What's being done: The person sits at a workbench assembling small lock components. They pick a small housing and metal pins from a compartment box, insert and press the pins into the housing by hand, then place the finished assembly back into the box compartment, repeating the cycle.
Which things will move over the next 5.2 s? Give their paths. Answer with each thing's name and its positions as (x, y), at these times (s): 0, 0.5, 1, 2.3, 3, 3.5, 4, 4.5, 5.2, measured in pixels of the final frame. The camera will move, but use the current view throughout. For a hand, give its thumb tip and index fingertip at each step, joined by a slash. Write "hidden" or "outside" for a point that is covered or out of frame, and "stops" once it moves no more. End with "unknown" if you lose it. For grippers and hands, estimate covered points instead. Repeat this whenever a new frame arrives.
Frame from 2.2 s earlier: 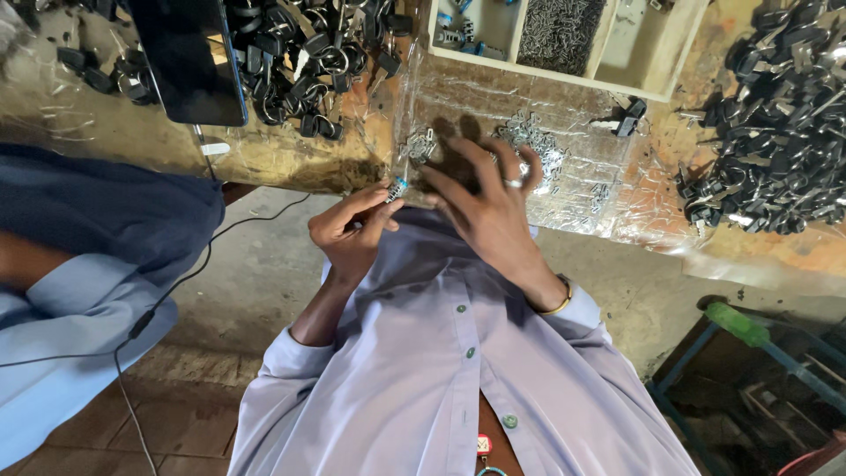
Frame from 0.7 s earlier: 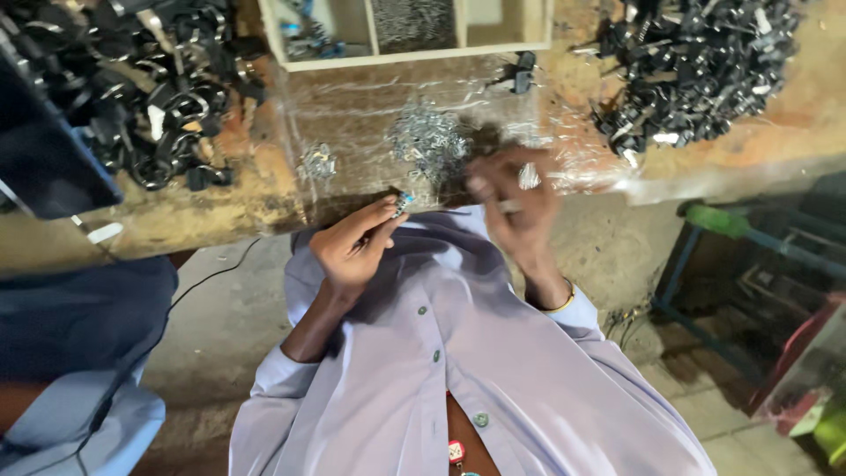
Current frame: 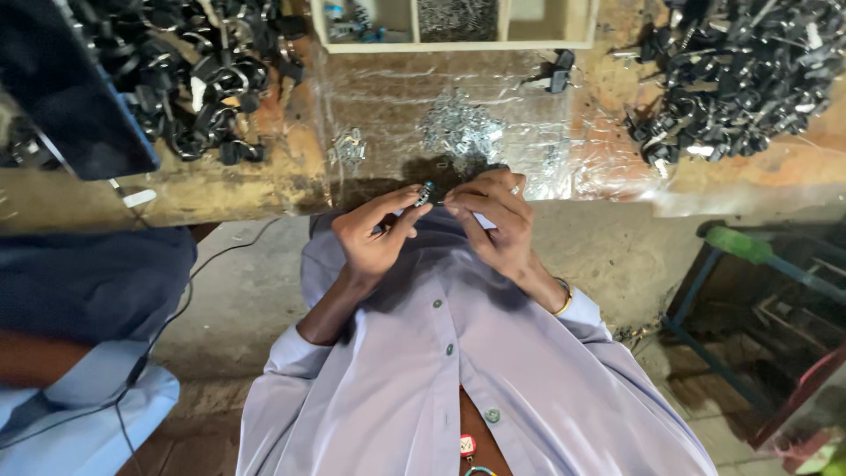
small lock cylinder with blue end: (424, 194) (419, 195) (411, 193) (380, 193) (415, 189) (441, 221) (421, 200) (419, 208) (408, 205)
bunch of black-headed keys: (555, 71) (555, 71) (555, 71) (555, 71) (555, 71) (555, 71) (563, 74) (445, 208) (441, 207)
left hand: (419, 208)/(412, 191) (409, 208)/(406, 195) (404, 207)/(399, 190) (378, 209)/(366, 195) (411, 206)/(403, 195) (436, 237)/(435, 229) (422, 214)/(416, 194) (424, 214)/(389, 215) (406, 210)/(366, 217)
right hand: (453, 207)/(455, 199) (432, 208)/(432, 191) (443, 217)/(439, 207) (433, 195)/(442, 195) (425, 206)/(445, 185) (436, 237)/(446, 212) (553, 103)/(568, 82) (449, 222)/(473, 213) (450, 217)/(451, 208)

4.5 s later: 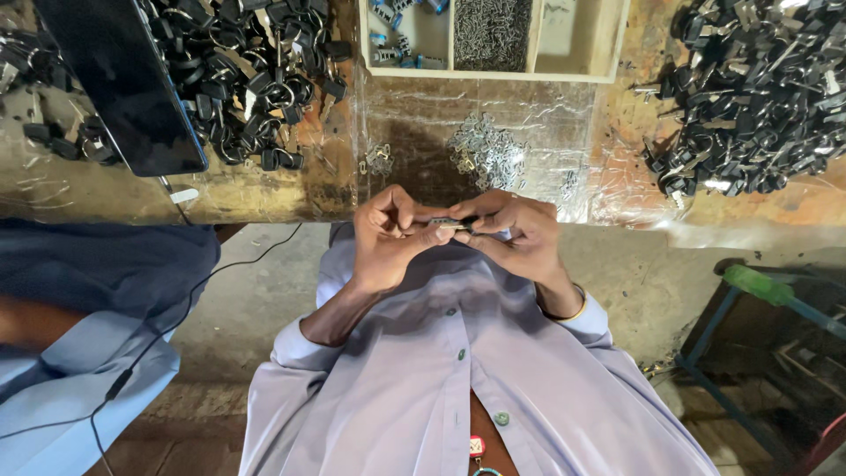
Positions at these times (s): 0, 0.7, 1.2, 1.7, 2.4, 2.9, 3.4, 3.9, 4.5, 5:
small lock cylinder with blue end: hidden hidden hidden hidden hidden outside (472, 29) (469, 19) (475, 21) (468, 32)
bunch of black-headed keys: hidden hidden hidden hidden (636, 113) (561, 110) (548, 119) stops
left hand: (444, 229)/(409, 227) (426, 223)/(388, 228) (460, 279)/(434, 264) (442, 188)/(437, 179) (384, 24)/(393, 1) (419, 10)/outside (459, 43)/(471, 19) (458, 36)/(461, 4) (463, 45)/(465, 8) (466, 47)/(461, 18)
right hand: (467, 238)/(491, 230) (468, 233)/(470, 224) (574, 179)/(551, 167) unknown

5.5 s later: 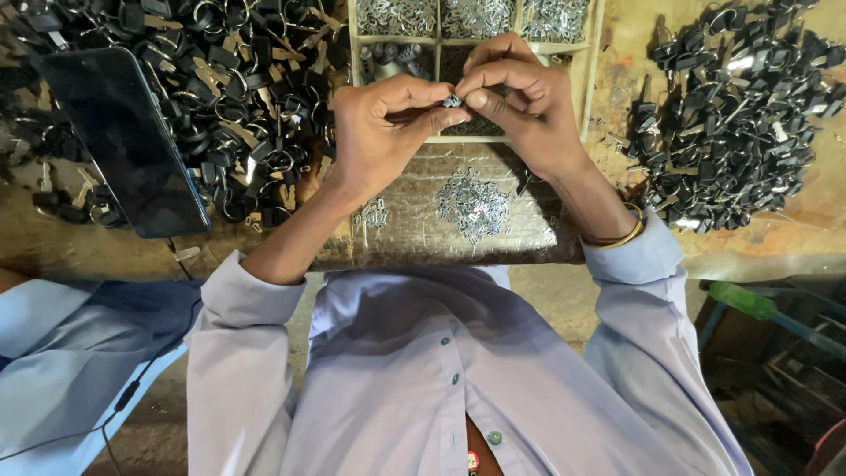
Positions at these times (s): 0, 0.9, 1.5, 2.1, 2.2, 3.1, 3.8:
left hand: (451, 109)/(446, 88) (455, 116)/(449, 94) (458, 121)/(449, 105) (459, 122)/(451, 104) (459, 122)/(453, 105) (452, 111)/(449, 95) (452, 111)/(449, 96)
right hand: (467, 100)/(463, 93) (474, 99)/(480, 88) (463, 112)/(458, 99) (467, 114)/(467, 102) (468, 113)/(469, 102) (485, 87)/(479, 75) (488, 91)/(486, 84)

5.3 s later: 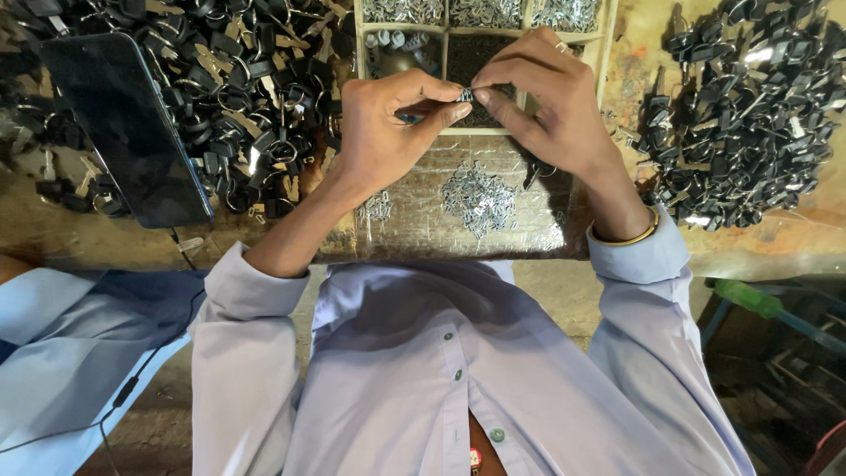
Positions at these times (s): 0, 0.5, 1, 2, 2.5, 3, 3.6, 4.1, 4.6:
small lock cylinder with blue end: (465, 95) (470, 94) (466, 93) (462, 94) (440, 249) (432, 264) (431, 252) stops
left hand: (462, 108)/(457, 94) (461, 108)/(457, 95) (459, 107)/(454, 92) (448, 107)/(441, 92) (430, 262)/(420, 249) (428, 270)/(423, 255) (428, 262)/(422, 246) stops
right hand: (482, 95)/(485, 86) (487, 93)/(486, 80) (482, 96)/(478, 80) (539, 178)/(545, 155) (524, 216)/(552, 220) (488, 262)/(507, 233) (500, 244)/(508, 238) (446, 246)/(449, 228) (461, 272)/(451, 258)

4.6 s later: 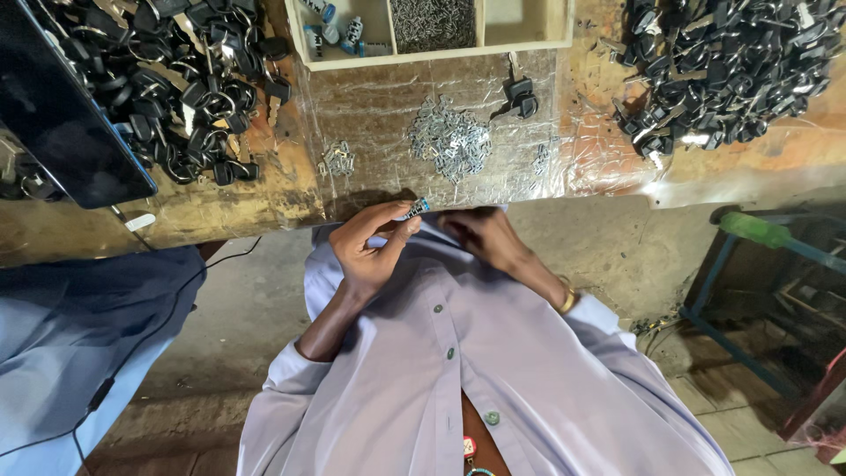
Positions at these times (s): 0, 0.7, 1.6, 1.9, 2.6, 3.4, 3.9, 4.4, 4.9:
right hand: (450, 231)/(438, 217) (442, 212)/(449, 202) (453, 211)/(452, 204) (439, 210)/(445, 201) (512, 204)/(532, 187) (440, 211)/(449, 189) (468, 205)/(477, 185) (472, 227)/(464, 218) (429, 209)/(436, 201)

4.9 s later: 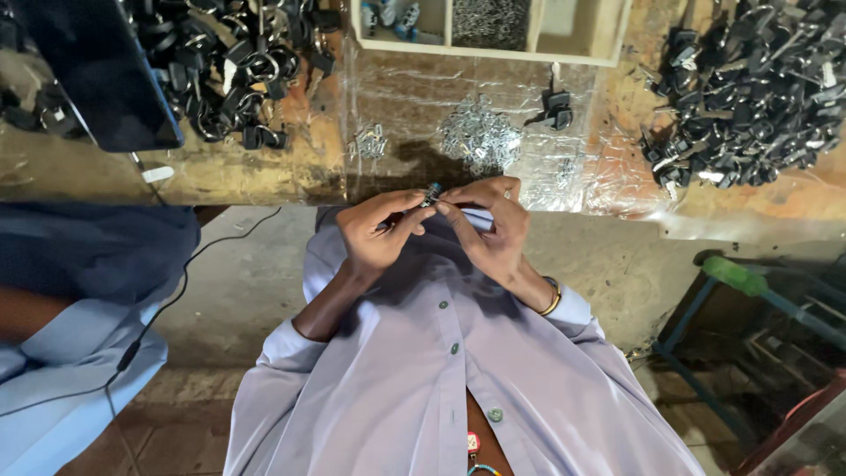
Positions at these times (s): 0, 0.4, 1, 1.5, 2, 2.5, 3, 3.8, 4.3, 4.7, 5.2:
small lock cylinder with blue end: (430, 196) (404, 197) (390, 191) (409, 186) (364, 187) (366, 184) (412, 186) (453, 228) (436, 200) (437, 200) (560, 102)
bunch of black-headed keys: (555, 106) (555, 106) (555, 106) (555, 106) (555, 106) (555, 106) (555, 106) (555, 106) (574, 186) (490, 199) hidden
left hand: (424, 209)/(419, 193) (399, 208)/(393, 195) (390, 204)/(378, 187) (405, 206)/(396, 184) (365, 201)/(353, 186) (367, 200)/(354, 186) (408, 203)/(398, 185) (452, 234)/(456, 215) (442, 211)/(432, 188) (431, 206)/(433, 198) (459, 218)/(442, 198)
right hand: (444, 206)/(453, 199) (427, 209)/(418, 186) (432, 224)/(428, 211) (420, 200)/(423, 191) (397, 200)/(390, 171) (394, 220)/(388, 168) (438, 204)/(432, 194) (486, 188)/(494, 174) (562, 190)/(571, 179) (472, 194)/(473, 179) (615, 113)/(610, 94)

